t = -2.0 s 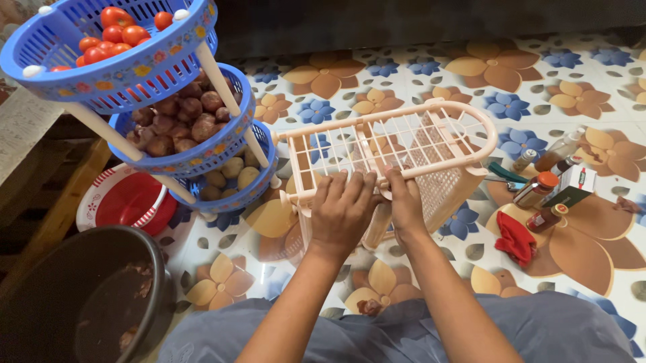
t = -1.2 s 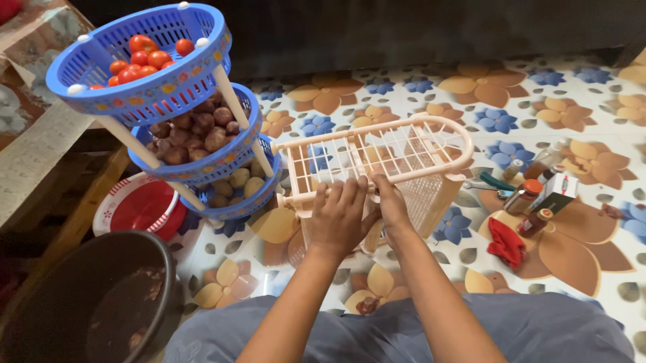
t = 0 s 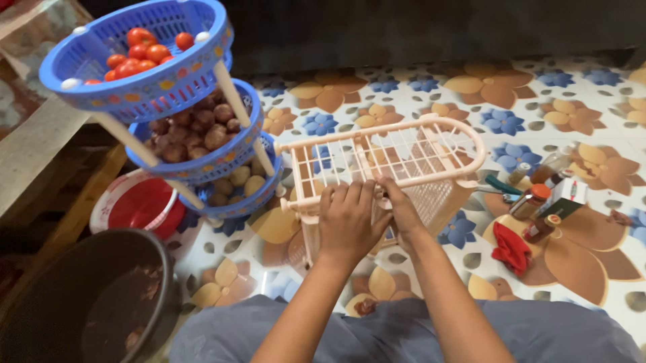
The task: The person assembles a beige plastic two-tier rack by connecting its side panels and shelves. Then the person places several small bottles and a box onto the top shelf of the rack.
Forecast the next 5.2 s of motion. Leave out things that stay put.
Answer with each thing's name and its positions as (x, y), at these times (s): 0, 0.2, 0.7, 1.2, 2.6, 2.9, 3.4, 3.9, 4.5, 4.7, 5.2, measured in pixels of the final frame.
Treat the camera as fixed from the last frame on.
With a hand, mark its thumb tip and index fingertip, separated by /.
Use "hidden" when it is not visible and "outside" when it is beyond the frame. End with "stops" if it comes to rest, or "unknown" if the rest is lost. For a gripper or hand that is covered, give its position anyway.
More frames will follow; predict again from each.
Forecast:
beige plastic rack: (378, 176) (378, 174) (377, 171) (384, 172) (379, 181) (377, 183) (369, 183) (363, 180) (359, 181) (358, 178) (357, 175)
left hand: (390, 214)/(372, 180) (391, 216)/(369, 177) (397, 194)/(368, 176) (405, 192)/(376, 175) (356, 134)/(355, 144) (353, 137)/(350, 140) (319, 141)/(313, 137) (291, 176)/(296, 186) (328, 227)/(286, 177) (322, 218)/(284, 189) (320, 217)/(287, 192)
right hand: (384, 176)/(375, 184) (380, 172)/(368, 181) (380, 174)/(367, 178) (386, 176)/(376, 180) (361, 132)/(363, 136) (357, 134)/(364, 140) (359, 135)/(363, 126) (314, 184)/(308, 179) (318, 207)/(309, 191) (317, 204)/(308, 191) (319, 194)/(307, 181)

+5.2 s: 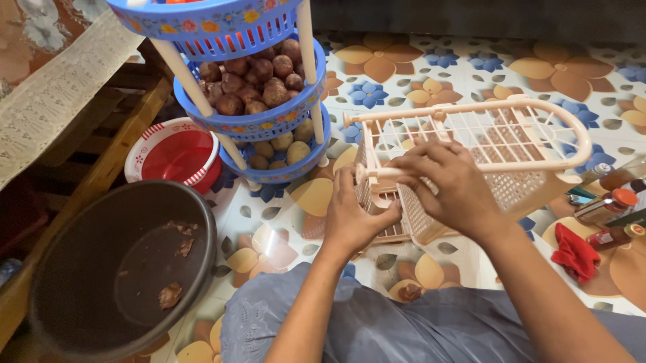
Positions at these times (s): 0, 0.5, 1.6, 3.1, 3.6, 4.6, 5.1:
left hand: (398, 205)/(362, 172) (400, 205)/(369, 170) (377, 194)/(358, 180) (356, 138)/(340, 125) (361, 143)/(343, 131) (353, 117)/(360, 129) (355, 117)/(362, 128)
right hand: (406, 179)/(396, 163) (401, 172)/(398, 156) (407, 152)/(402, 139) (403, 172)/(401, 158) (400, 181)/(399, 165) (377, 222)/(394, 176) (377, 213)/(394, 174)

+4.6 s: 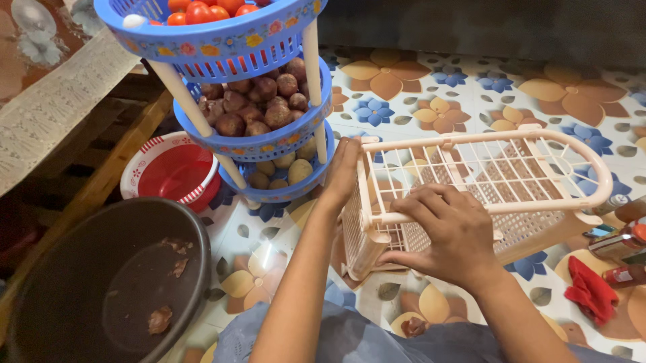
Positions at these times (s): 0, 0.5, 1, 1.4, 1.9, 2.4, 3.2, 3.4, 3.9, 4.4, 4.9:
beige plastic rack: (459, 197) (461, 194) (462, 191) (459, 191) (465, 190) (466, 189) (468, 189) (468, 189) (472, 193) (459, 197) (460, 196)
left hand: (356, 140)/(363, 150) (358, 139)/(365, 150) (363, 155)/(362, 134) (362, 152)/(360, 138) (355, 141)/(370, 138) (354, 141)/(365, 149) (361, 137)/(367, 139) (365, 141)/(369, 140) (365, 143)/(360, 140) (353, 144)/(355, 145) (355, 144)/(369, 145)
right hand: (381, 256)/(399, 208) (381, 246)/(399, 205) (386, 250)/(399, 207) (384, 249)/(399, 206) (388, 251)/(406, 205) (389, 251)/(405, 205) (387, 251)/(404, 208) (388, 249)/(406, 207) (393, 251)/(406, 212) (398, 205)/(405, 182) (361, 137)/(364, 139)

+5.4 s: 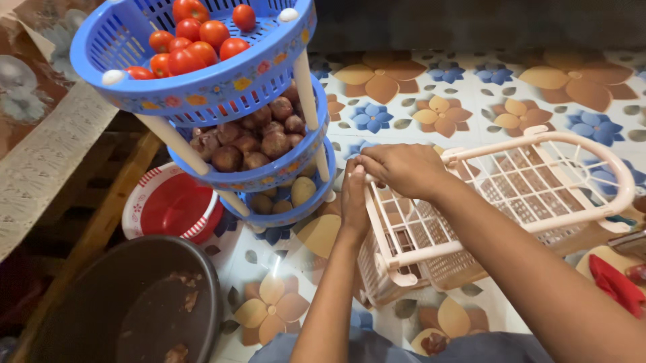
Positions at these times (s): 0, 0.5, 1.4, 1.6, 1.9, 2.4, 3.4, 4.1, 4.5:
beige plastic rack: (474, 210) (483, 230) (487, 233) (486, 233) (483, 229) (478, 217) (497, 233) (495, 231) (474, 219)
left hand: (358, 171)/(372, 167) (353, 194)/(357, 192) (368, 211)/(363, 217) (362, 213)/(353, 210) (432, 200)/(425, 168) (450, 200)/(434, 162) (489, 275)/(479, 233) (459, 251)/(472, 233) (448, 241)/(461, 226)
right hand: (362, 164)/(363, 168) (391, 212)/(392, 201) (382, 231)/(375, 212) (404, 208)/(391, 194) (489, 170)/(473, 143) (472, 185)/(449, 156) (498, 283)/(501, 242) (525, 281)/(585, 221) (547, 250)/(574, 224)

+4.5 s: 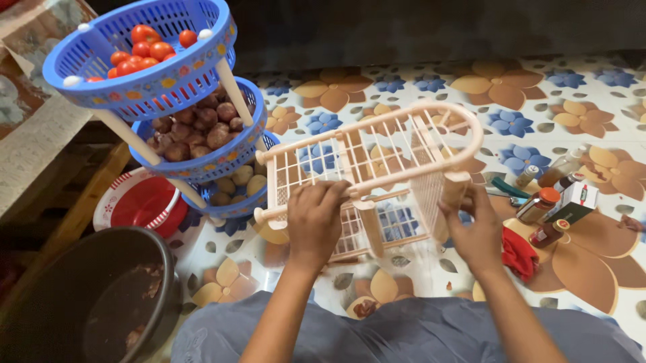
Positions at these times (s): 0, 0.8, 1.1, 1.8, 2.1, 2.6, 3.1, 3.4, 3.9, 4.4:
beige plastic rack: (368, 182) (403, 155) (404, 152) (409, 154) (413, 152) (421, 149) (420, 147) (416, 146) (412, 147) (401, 142)
left hand: (339, 195)/(344, 182) (348, 199)/(332, 196) (348, 196)/(337, 193) (336, 219)/(334, 204) (337, 217)/(332, 205) (335, 213)/(334, 204) (335, 213)/(335, 199) (337, 211)/(334, 200) (340, 210)/(338, 199) (333, 206)/(331, 202)
right hand: (434, 206)/(457, 185) (380, 172)/(353, 160) (373, 176)/(359, 161) (363, 215)/(357, 211) (358, 216)/(351, 213) (346, 225)/(345, 215) (347, 219)/(346, 218) (352, 218)/(351, 209) (361, 211)/(356, 203) (353, 206)/(348, 199)

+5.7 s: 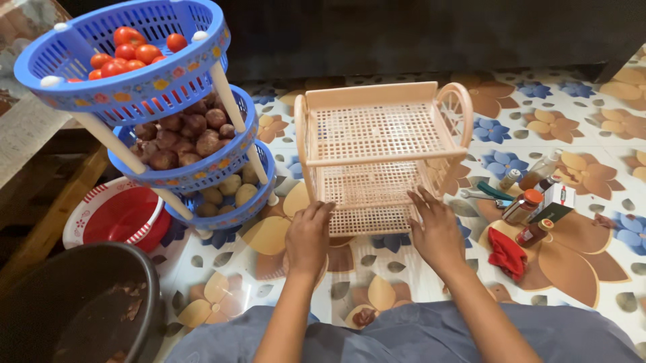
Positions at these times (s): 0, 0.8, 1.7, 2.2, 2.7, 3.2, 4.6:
small red sauce bottle with gold cap: (534, 233) (534, 233) (534, 233) (532, 234) (524, 230) (509, 205) (330, 98)
left hand: (327, 216)/(332, 204) (355, 213)/(356, 207) (521, 224)/(521, 220) (529, 233)/(528, 215) (531, 235)/(531, 215) (526, 220)/(518, 190) (344, 107)/(324, 85)
right hand: (411, 219)/(412, 189) (453, 218)/(443, 207) (592, 241)/(591, 235) (538, 244)/(552, 226) (530, 245)/(541, 220) (525, 227)/(531, 200) (363, 125)/(361, 105)

